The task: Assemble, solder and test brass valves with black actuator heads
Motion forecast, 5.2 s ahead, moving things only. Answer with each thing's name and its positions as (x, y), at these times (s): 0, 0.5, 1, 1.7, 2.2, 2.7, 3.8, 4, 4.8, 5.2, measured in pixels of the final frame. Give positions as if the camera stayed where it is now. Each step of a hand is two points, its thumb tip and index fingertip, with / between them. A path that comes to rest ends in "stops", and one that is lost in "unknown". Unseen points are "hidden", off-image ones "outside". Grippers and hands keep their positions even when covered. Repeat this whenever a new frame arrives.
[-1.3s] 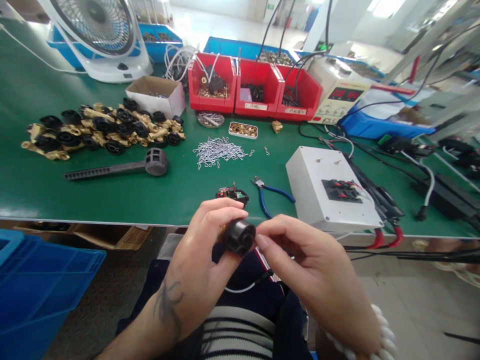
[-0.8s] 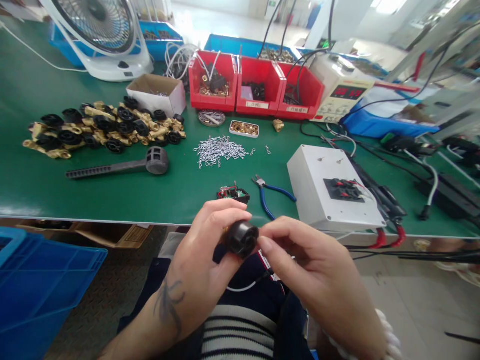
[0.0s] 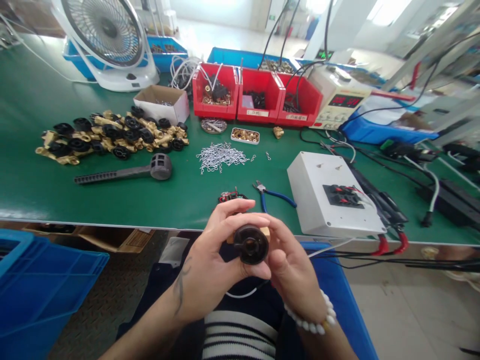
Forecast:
brass valve with black collar: (251, 245) (271, 242) (259, 245) (257, 246) (265, 236) (285, 264) (231, 211) (235, 210) (234, 212) (228, 210)
black actuator head with white cable: (231, 197) (231, 197) (230, 192) (256, 208) (263, 198) (273, 215) (221, 192) (226, 190) (228, 192) (221, 189)
left hand: (273, 260)/(267, 225) (212, 219)/(207, 200) (224, 184)/(230, 172) (249, 216)/(256, 176) (262, 249)/(244, 184) (275, 269)/(259, 204) (233, 217)/(217, 188) (232, 217)/(217, 189) (233, 216)/(218, 189) (227, 216)/(213, 185)
right hand: (270, 250)/(255, 219) (270, 254)/(265, 228) (274, 246)/(252, 237) (262, 252)/(252, 228) (277, 236)/(261, 219) unknown

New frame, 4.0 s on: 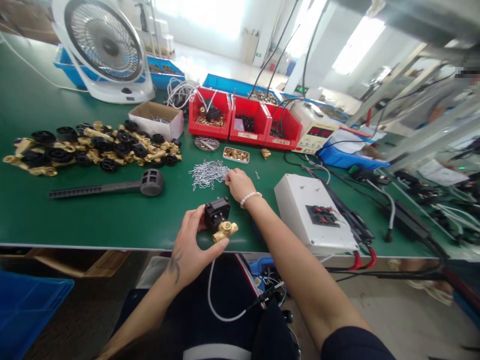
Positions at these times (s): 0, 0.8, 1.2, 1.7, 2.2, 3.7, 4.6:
brass valve with black collar: (224, 229) (223, 232) (217, 230) (237, 222) hidden (235, 222) (233, 239)
black actuator head with white cable: (217, 211) (217, 213) (211, 210) (234, 209) (234, 208) (232, 208) (227, 220)
small silver retaining clip: hidden hidden (231, 179) (248, 215) (247, 220) (254, 219) (234, 226)
left hand: (221, 236)/(207, 208) (222, 236)/(207, 208) (215, 235)/(203, 204) (237, 224)/(236, 207) (239, 224)/(244, 215) (236, 232)/(229, 198) (236, 246)/(225, 209)
right hand: (226, 182)/(221, 181) (228, 175)/(230, 180) (230, 175)/(236, 177) (260, 209)/(255, 208) (254, 220)/(248, 218) (261, 221)/(259, 217) (243, 221)/(238, 224)

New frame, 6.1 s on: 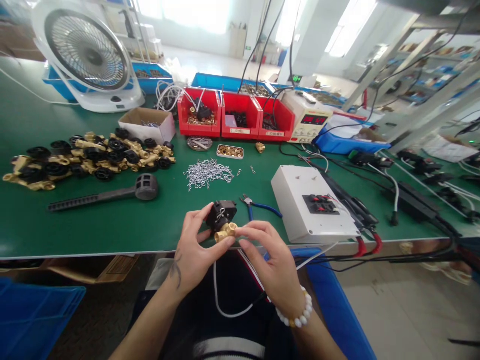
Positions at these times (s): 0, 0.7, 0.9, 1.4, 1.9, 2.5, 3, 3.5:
brass valve with black collar: (226, 231) (239, 263) (240, 266) (242, 261) (238, 263) (247, 267) (252, 270) (261, 273)
black actuator head with white cable: (222, 212) (235, 224) (235, 224) (234, 221) (233, 220) (247, 223) (249, 224) (258, 222)
small silver retaining clip: (221, 215) (232, 234) (232, 236) (235, 242) (227, 239) (232, 231) (239, 237) (256, 245)
left hand: (233, 236)/(216, 205) (251, 283)/(222, 212) (251, 287)/(220, 214) (246, 274)/(216, 213) (249, 281)/(216, 211) (257, 300)/(230, 213) (265, 318)/(233, 212) (268, 297)/(237, 213)
right hand: (244, 240)/(235, 234) (257, 265)/(251, 252) (259, 267)/(252, 254) (255, 333)/(242, 281) (266, 330)/(262, 279) (266, 282)/(271, 261) (270, 274)/(273, 260) (278, 272)/(282, 259)

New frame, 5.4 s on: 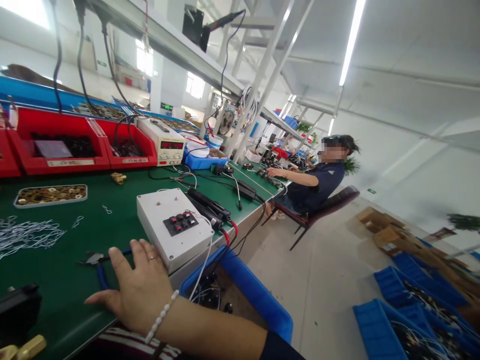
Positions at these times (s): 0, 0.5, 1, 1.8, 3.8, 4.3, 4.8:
brass valve with black collar: hidden hidden (17, 349) (7, 351) hidden hidden (35, 351)
black actuator head with white cable: hidden hidden (10, 315) outside hidden hidden (30, 314)
blue-handled cutting pliers: (107, 265) (107, 265) (93, 267) (88, 286) hidden hidden (88, 268)
right hand: (83, 301)/(111, 250) (70, 308)/(114, 252) (66, 303)/(71, 300) (105, 270)/(82, 271) unknown

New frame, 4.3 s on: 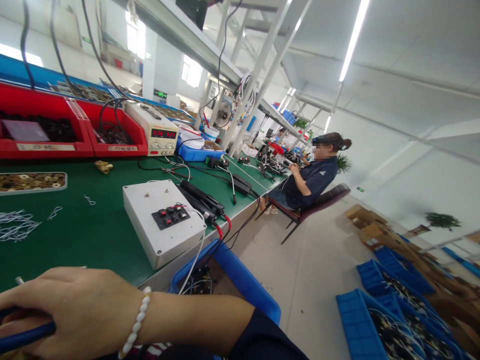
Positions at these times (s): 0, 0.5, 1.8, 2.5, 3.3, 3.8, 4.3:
blue-handled cutting pliers: hidden (61, 264) (152, 196) (64, 260) (34, 295) (23, 318) (23, 310)

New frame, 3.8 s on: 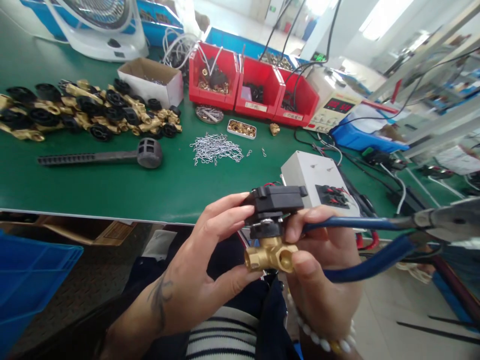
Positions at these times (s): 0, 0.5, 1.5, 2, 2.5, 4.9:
brass valve with black collar: (270, 253) (262, 249) (254, 251) (254, 252) (250, 250) (168, 223)
black actuator head with white cable: (273, 201) (262, 204) (262, 211) (255, 207) (246, 205) (163, 200)
blue-handled cutting pliers: (397, 238) (369, 228) (350, 211) (338, 211) (330, 211) (269, 193)
small silver retaining clip: (269, 221) (257, 220) (240, 238) (237, 231) (235, 225) (247, 168)
left hand: (254, 266)/(254, 211) (258, 270)/(242, 193) (249, 258)/(242, 197) (253, 272)/(238, 192) (253, 277)/(233, 190) (168, 227)/(162, 189)
right hand: (296, 253)/(310, 221) (286, 242)/(297, 217) (340, 236)/(288, 209) (340, 235)/(284, 210) (328, 237)/(277, 213) (261, 194)/(264, 199)

